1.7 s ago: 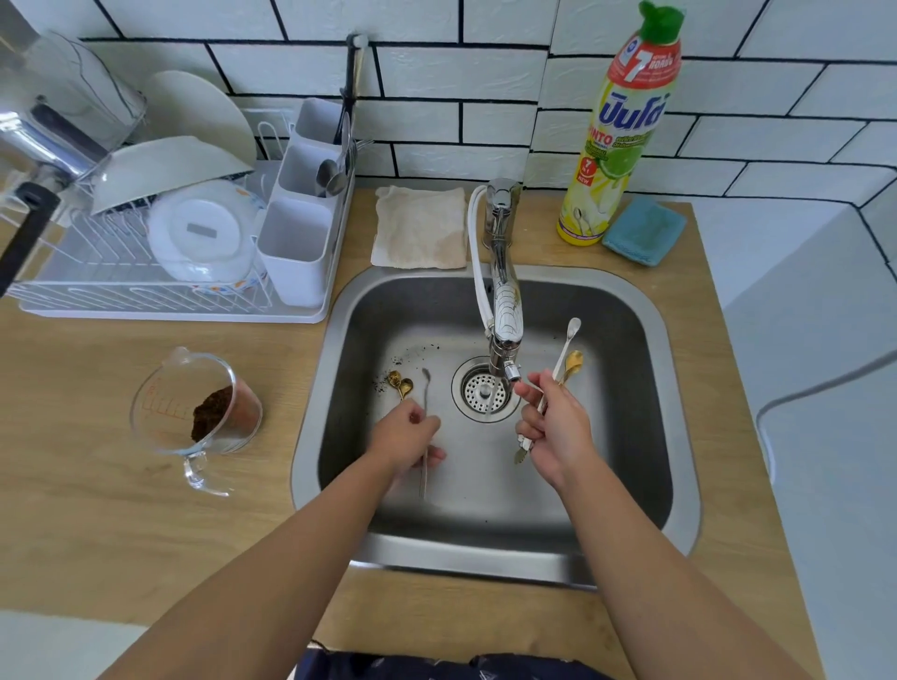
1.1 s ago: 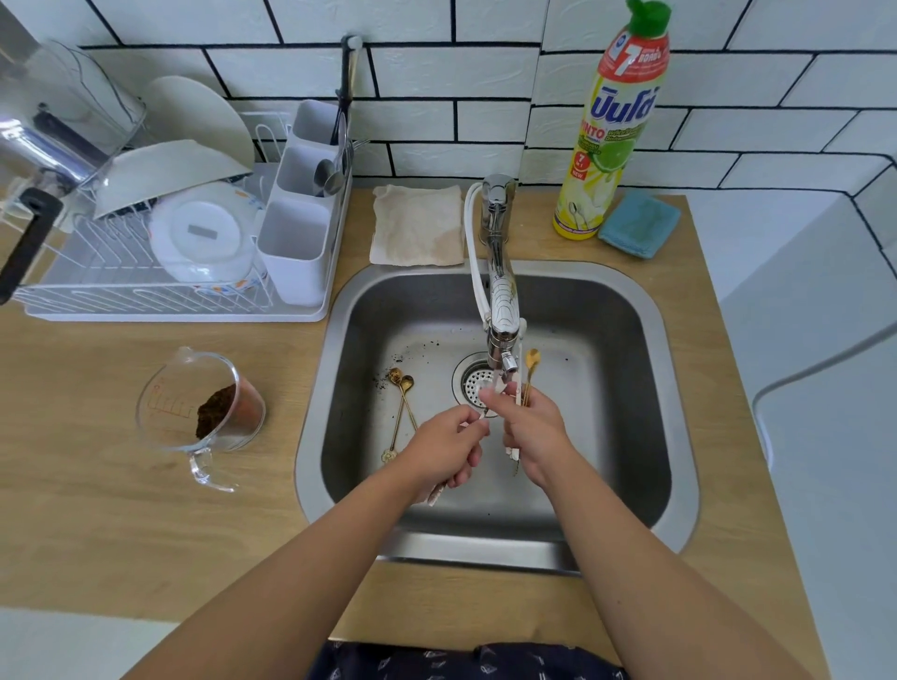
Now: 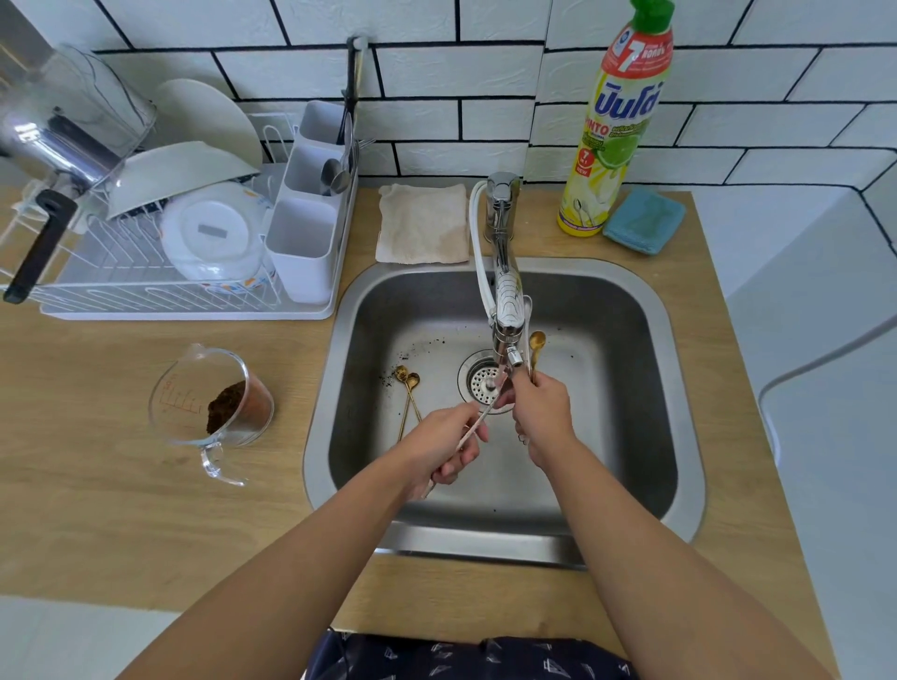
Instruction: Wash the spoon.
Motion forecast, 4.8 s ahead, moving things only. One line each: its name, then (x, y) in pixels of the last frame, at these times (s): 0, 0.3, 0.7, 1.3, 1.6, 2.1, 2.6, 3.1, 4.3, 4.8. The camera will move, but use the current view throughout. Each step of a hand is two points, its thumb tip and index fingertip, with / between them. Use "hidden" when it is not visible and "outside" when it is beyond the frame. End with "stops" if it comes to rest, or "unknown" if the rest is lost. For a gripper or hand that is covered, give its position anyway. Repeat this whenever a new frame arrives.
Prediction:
bunch of silver and gold spoons: (531, 365) (525, 370) (518, 371) (513, 378) (527, 373) (514, 376) (530, 367) (586, 356) (598, 354) (530, 371)
long silver spoon: (468, 433) (461, 424) (468, 421) (464, 423) (464, 419) (469, 415) (472, 420) (528, 373) (537, 370) (507, 378)
left hand: (476, 407)/(488, 437) (475, 401)/(474, 429) (472, 410)/(471, 436) (468, 410)/(467, 436) (466, 407)/(465, 442) (474, 410)/(470, 429) (479, 412)/(473, 433) (504, 371)/(501, 406) (505, 384)/(515, 389) (478, 395)/(485, 413)
right hand: (518, 360)/(498, 379) (493, 369)/(489, 374) (495, 368)/(490, 380) (486, 373)/(483, 383) (507, 369)/(496, 381) (497, 371)/(483, 380) (501, 372)/(497, 373) (560, 346)/(547, 357) (577, 343)/(561, 350) (489, 377)/(500, 382)

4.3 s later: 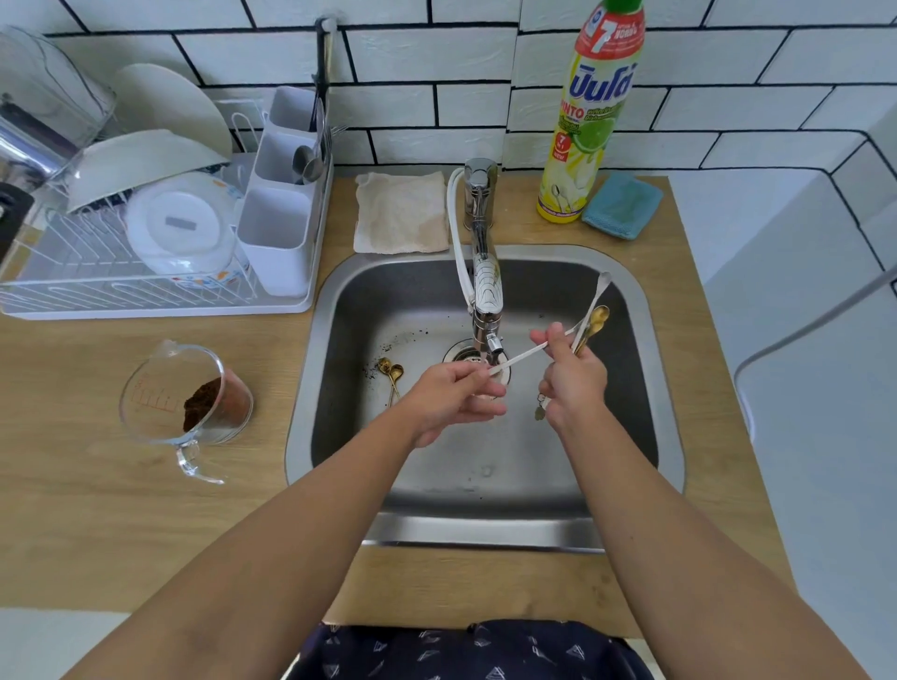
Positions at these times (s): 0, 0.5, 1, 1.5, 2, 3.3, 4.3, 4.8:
bunch of silver and gold spoons: (579, 339) (512, 358) (539, 351) (527, 350) (533, 355) (504, 370) (578, 338) (583, 347)
long silver spoon: (519, 358) (489, 366) (491, 353) (463, 374) (474, 378) (444, 396) (525, 343) (532, 349)
left hand: (488, 372)/(497, 377) (461, 384)/(469, 402) (456, 380)/(462, 400) (452, 374)/(451, 403) (459, 383)/(460, 404) (404, 401)/(397, 428) (481, 365)/(489, 371) (494, 369)/(497, 389)
right hand: (558, 329)/(543, 337) (472, 366)/(482, 370) (497, 350)/(503, 352) (500, 346)/(492, 355) (492, 353)/(494, 363) (483, 362)/(465, 375) (552, 326)/(536, 330) (553, 336)/(537, 338)

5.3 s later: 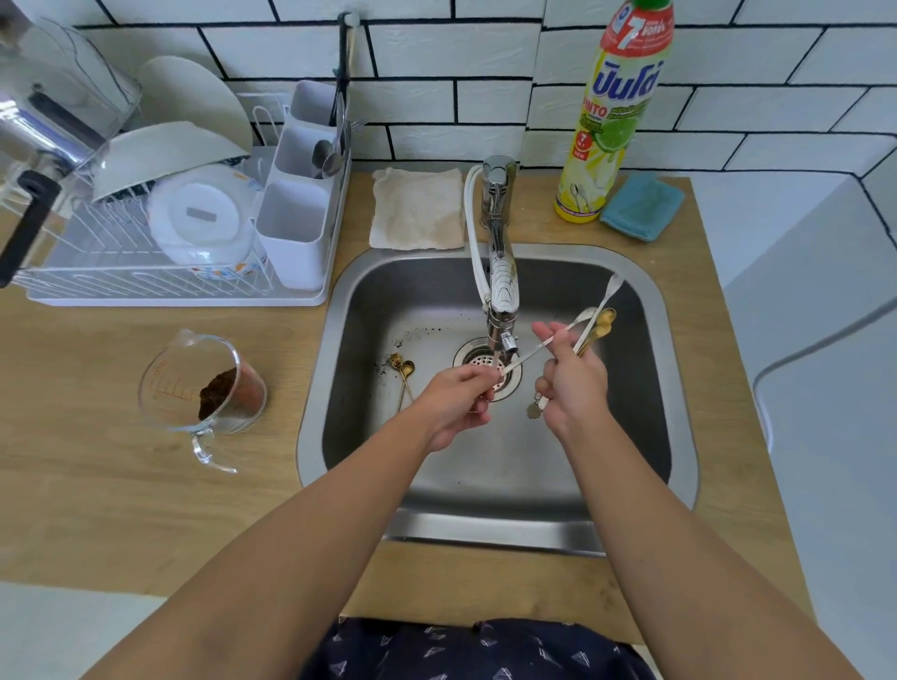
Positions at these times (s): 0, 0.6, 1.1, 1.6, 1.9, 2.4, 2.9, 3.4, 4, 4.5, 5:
bunch of silver and gold spoons: (582, 342) (564, 347) (539, 343) (553, 357) (558, 360) (526, 371) (516, 364) stops
long silver spoon: (538, 348) (526, 349) (514, 372) (553, 348) hidden hidden hidden hidden hidden hidden hidden
small gold spoon: (408, 388) (408, 388) (408, 388) (405, 389) (421, 399) (481, 405) (480, 398) (475, 399) (463, 405) (472, 395) (470, 399)
left hand: (500, 372)/(501, 380) (482, 371)/(488, 402) (496, 403)/(486, 420) (418, 406)/(398, 400) (428, 415)/(423, 414) (487, 405)/(481, 416) (488, 399)/(486, 410) (480, 396)/(485, 414) (463, 389)/(481, 409) (471, 392)/(480, 414) (466, 395)/(472, 419)
right hand: (560, 334)/(546, 334) (536, 337)/(519, 339) (523, 339)/(501, 351) (538, 348)/(526, 359) (542, 351)/(531, 363) (488, 369)/(499, 368) (501, 355)/(488, 362) (496, 359)/(478, 365) (482, 366)/(478, 368) (476, 374)/(492, 366) (476, 372)/(480, 376)

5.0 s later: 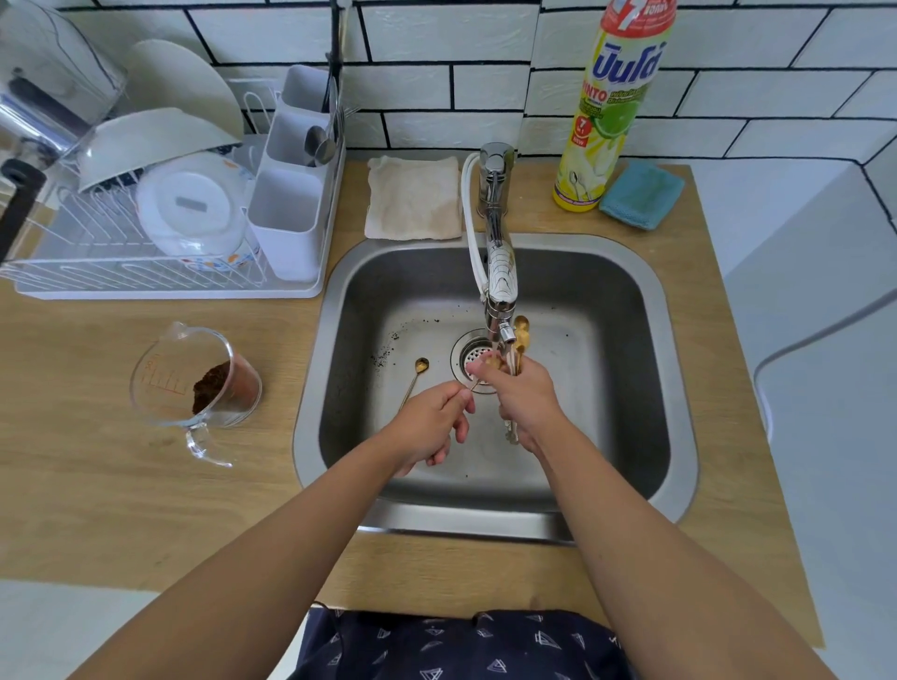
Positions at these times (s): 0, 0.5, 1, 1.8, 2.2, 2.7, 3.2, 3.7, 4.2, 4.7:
bunch of silver and gold spoons: (513, 362) (524, 358) (525, 356) (512, 361) (518, 360) (541, 346) (596, 352) (591, 352) stops
small gold spoon: (468, 391) (463, 398) (469, 393) (464, 384) (459, 393) (490, 361) (540, 350) stops
left hand: (464, 387)/(471, 412) (464, 392)/(475, 411) (467, 398)/(479, 412) (457, 393)/(472, 406) (451, 397)/(463, 415) (473, 368)/(479, 381) (506, 354)/(513, 359) (503, 356)/(507, 367) (496, 355)/(514, 364) (500, 357)/(513, 353)
right hand: (474, 363)/(478, 368) (487, 354)/(483, 364) (498, 352)/(490, 364) (480, 356)/(475, 350) (489, 351)/(477, 366) (502, 346)/(501, 345) (561, 338)/(559, 346) (556, 336)/(554, 349) (557, 331)/(552, 342) (552, 338)/(546, 343)

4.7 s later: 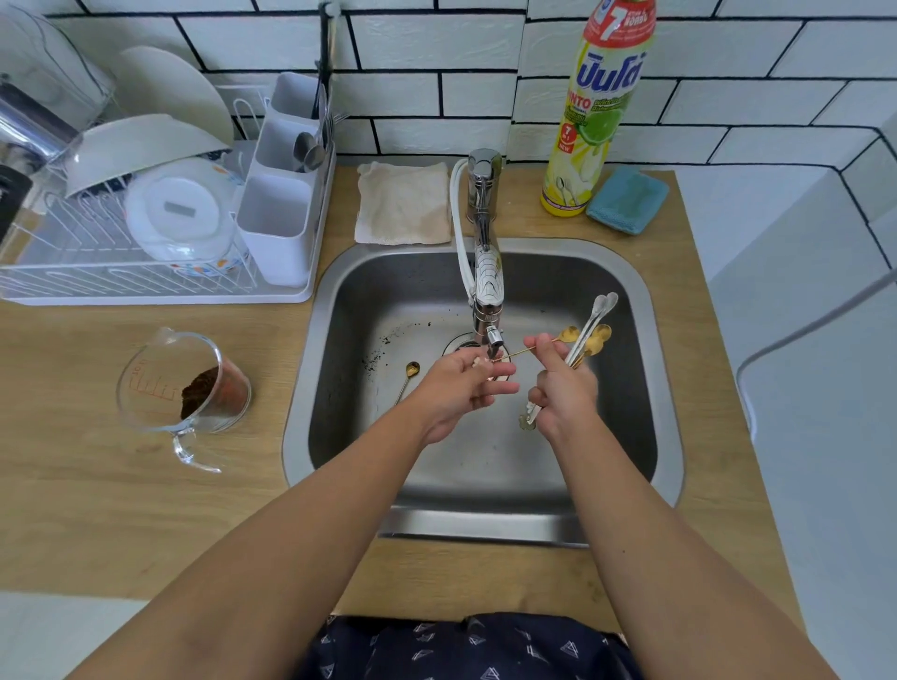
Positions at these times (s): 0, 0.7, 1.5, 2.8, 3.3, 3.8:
bunch of silver and gold spoons: (576, 353) (568, 352) (568, 346) (512, 360) (529, 349) (521, 356)
small gold spoon: (526, 352) (520, 350) (524, 354) (466, 381) (476, 377) (472, 389)
left hand: (489, 359)/(502, 356) (481, 360)/(486, 364) (500, 378)/(506, 380) (459, 387)/(469, 393) (459, 387)/(470, 406) (457, 385)/(470, 405)
right hand: (541, 340)/(534, 345) (531, 338)/(529, 344) (533, 336)/(530, 342) (470, 364)/(474, 365) (489, 349)/(490, 352) (477, 360)/(482, 362)

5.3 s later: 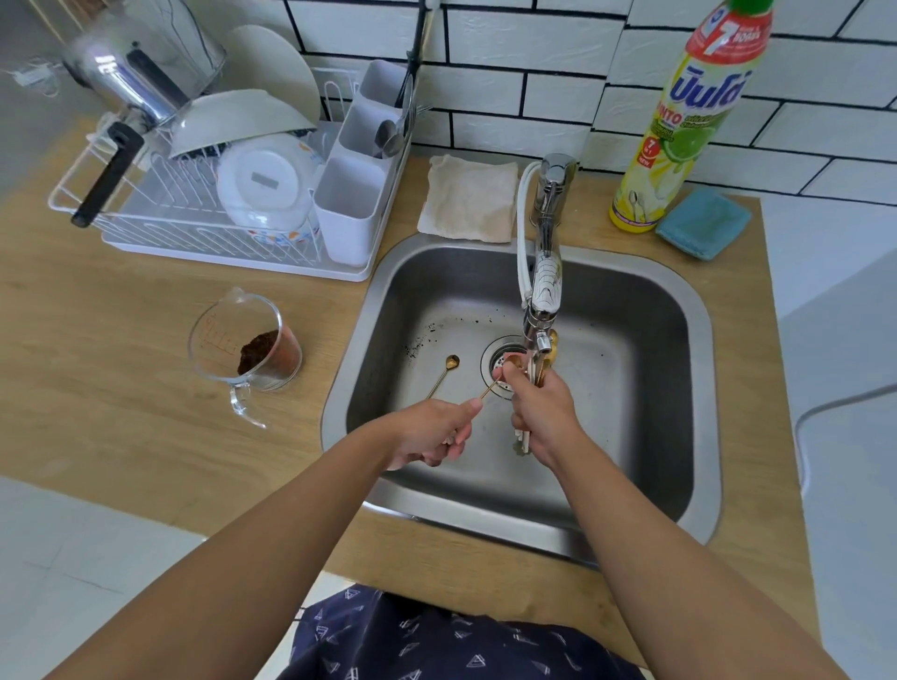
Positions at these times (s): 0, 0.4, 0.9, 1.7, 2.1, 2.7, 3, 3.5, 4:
bunch of silver and gold spoons: (534, 376) (549, 364) (623, 367) (597, 366) (586, 364) (545, 362) (595, 382) (598, 382) (550, 371)
small gold spoon: (485, 394) (487, 393) (570, 354) (549, 359) (541, 365) (525, 391) (579, 391) (585, 396) hidden
small gold spoon: (433, 391) (433, 391) (433, 391) (433, 391) (433, 391) (433, 391) (433, 391) (480, 365) (516, 374)
left hand: (481, 395)/(460, 438) (481, 389)/(479, 415) (543, 362)/(544, 357) (533, 361)/(515, 408) (516, 374)/(519, 402) (523, 404)/(516, 415) (456, 385)/(442, 382) (463, 393)/(467, 399) (501, 405)/(509, 405)
right hand: (511, 363)/(504, 363) (527, 353)/(517, 359) (581, 352)/(587, 356) (555, 351)/(562, 359) (548, 352)/(550, 360) (530, 358)/(514, 372) (584, 366)/(575, 376) (572, 365)/(563, 370) (510, 367)/(515, 370)

